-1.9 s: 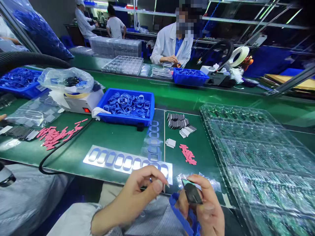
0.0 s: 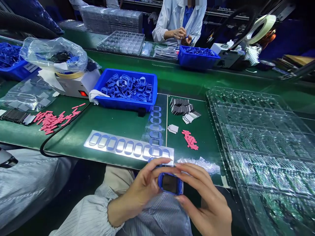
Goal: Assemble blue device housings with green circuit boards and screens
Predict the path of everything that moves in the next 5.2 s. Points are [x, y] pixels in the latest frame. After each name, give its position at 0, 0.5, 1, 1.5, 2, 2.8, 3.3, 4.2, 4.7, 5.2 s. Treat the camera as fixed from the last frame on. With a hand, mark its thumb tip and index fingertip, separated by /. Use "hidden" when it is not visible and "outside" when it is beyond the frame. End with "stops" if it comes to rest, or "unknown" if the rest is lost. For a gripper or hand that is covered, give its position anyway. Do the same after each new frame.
blue device housing: [170, 184] [151, 174] [147, 178] [157, 198] [149, 213] [159, 223] [157, 202] [109, 207] outside [46, 172]
dark LCD screen: [170, 184] [151, 173] [147, 178] [157, 196] [149, 211] [159, 223] [157, 200] [109, 207] outside [46, 172]
white backlight panel: [173, 129] [173, 129] [171, 131] [178, 166] [157, 184] [167, 200] [168, 184] [129, 187] [37, 172] [55, 170]
left hand: [158, 183]/[171, 163] [146, 174]/[153, 162] [141, 178]/[151, 168] [151, 202]/[164, 184] [139, 207]/[162, 197] [152, 227]/[170, 217] [151, 196]/[167, 196] [99, 203]/[124, 200] outside [42, 174]/[48, 165]
right hand: [176, 193]/[175, 176] [176, 128]/[177, 126] [169, 130]/[174, 132] [178, 163]/[176, 181] [176, 195]/[179, 179] [166, 210]/[160, 191] [182, 194]/[182, 200] [139, 186]/[126, 185] [38, 169]/[33, 174] [58, 168]/[56, 168]

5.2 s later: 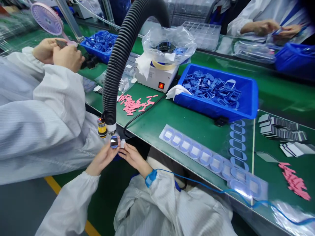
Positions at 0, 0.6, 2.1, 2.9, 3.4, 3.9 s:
blue device housing: [114, 142] [104, 144] [278, 218] [258, 209] [256, 213] [256, 209]
dark LCD screen: [114, 142] [104, 144] [278, 218] hidden hidden hidden
white backlight panel: [123, 144] [114, 155] outside [262, 212] [256, 213] [255, 208]
left hand: [111, 142]/[117, 137] [101, 144]/[106, 140] [269, 213]/[265, 196] [270, 222]/[253, 198] [252, 210]/[244, 195] [252, 202]/[243, 189]
right hand: [123, 142]/[119, 142] [114, 152]/[110, 155] outside outside/[275, 221] outside/[311, 176] outside/[312, 166]

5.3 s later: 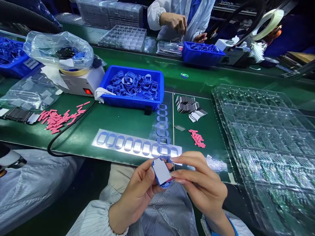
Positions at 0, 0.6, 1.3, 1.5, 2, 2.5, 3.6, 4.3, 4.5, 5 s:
blue device housing: [162, 172] [174, 176] [173, 182] [175, 183] [159, 181] [162, 165] [150, 195] [14, 227] [25, 195] [9, 205]
dark LCD screen: hidden hidden hidden hidden hidden hidden hidden [14, 227] [25, 195] [9, 205]
white backlight panel: [161, 171] [174, 175] [171, 183] [173, 183] hidden hidden hidden hidden hidden hidden
pink connector strip: [168, 180] [183, 183] [180, 181] [180, 183] hidden hidden hidden hidden hidden hidden
blue-rimmed screen cover: [164, 161] [164, 161] [164, 161] [164, 161] [164, 161] [170, 160] [190, 171] [37, 178] [53, 178] [41, 178]
left hand: [156, 167]/[163, 162] [168, 177]/[170, 162] [169, 193]/[188, 190] [168, 193]/[189, 193] [153, 187]/[162, 177] [164, 161]/[165, 154] [146, 200]/[153, 188] [20, 222]/[11, 217] [26, 196]/[24, 185] [4, 210]/[10, 191]
right hand: [178, 175]/[171, 176] [177, 187]/[182, 170] [178, 188]/[180, 181] [178, 189]/[178, 184] [178, 182]/[179, 174] [173, 167]/[174, 158] [184, 175]/[177, 159] [33, 169]/[27, 173] [51, 174]/[45, 179] [38, 174]/[31, 180]

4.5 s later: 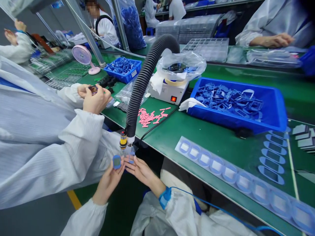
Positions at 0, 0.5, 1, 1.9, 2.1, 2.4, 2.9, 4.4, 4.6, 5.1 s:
blue device housing: [117, 162] [107, 163] [158, 172] [313, 221] [313, 230] outside outside outside outside outside
dark LCD screen: [117, 162] [107, 163] [158, 172] [313, 221] outside hidden hidden hidden hidden hidden
blue-rimmed screen cover: [130, 158] [126, 155] [187, 195] outside outside outside outside outside outside outside
left hand: [115, 162]/[118, 155] [105, 165]/[108, 154] [154, 169]/[160, 165] [304, 209]/[298, 202] outside/[298, 205] outside outside outside outside outside
right hand: [133, 155]/[128, 156] [128, 151]/[123, 153] [188, 193]/[171, 187] outside outside outside outside outside outside outside

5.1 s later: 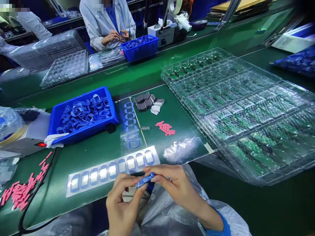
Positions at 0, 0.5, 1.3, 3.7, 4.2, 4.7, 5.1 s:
blue device housing: [145, 180] [142, 181] [140, 197] hidden hidden [175, 190] [159, 190]
white backlight panel: hidden hidden [141, 192] hidden hidden [175, 189] [160, 189]
pink connector strip: hidden hidden hidden hidden hidden [184, 200] [165, 198]
green circuit board: hidden hidden hidden hidden hidden [186, 159] [165, 175]
left hand: [143, 184]/[141, 184] [136, 185]/[136, 188] [139, 205]/[138, 197] unknown
right hand: [151, 177]/[142, 176] [148, 184]/[143, 183] [152, 188]/[136, 189] [228, 63]/[233, 60] [244, 46]/[243, 49] [192, 152]/[190, 147] [175, 179]/[162, 171]

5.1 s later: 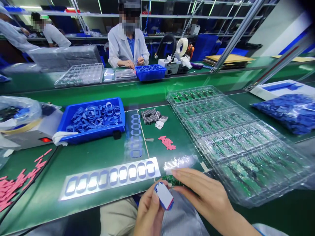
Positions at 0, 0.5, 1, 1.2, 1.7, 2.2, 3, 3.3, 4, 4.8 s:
blue device housing: [164, 196] [160, 196] [157, 195] [157, 195] [160, 197] [161, 193] [164, 203] [164, 206] [166, 219] [154, 204]
blue-rimmed screen cover: hidden hidden hidden hidden hidden [161, 191] [163, 200] [164, 203] hidden hidden
green circuit board: [172, 180] [168, 187] [161, 195] [161, 195] [163, 198] [163, 199] [164, 208] [165, 211] [160, 210] [154, 208]
left hand: [154, 192]/[160, 183] [154, 197]/[157, 181] [158, 203]/[152, 183] [160, 205]/[155, 186] [165, 208]/[155, 187] [158, 199]/[156, 190] [162, 212]/[165, 195] [161, 216]/[167, 195] [158, 228]/[170, 206] outside/[148, 195]
right hand: [179, 186]/[171, 174] [174, 198]/[169, 178] [167, 202]/[160, 187] [168, 202]/[162, 188] [171, 201]/[164, 191] [167, 199]/[164, 184] [167, 204]/[164, 197] [168, 212]/[165, 201] [176, 222]/[164, 211] [162, 221]/[157, 197]

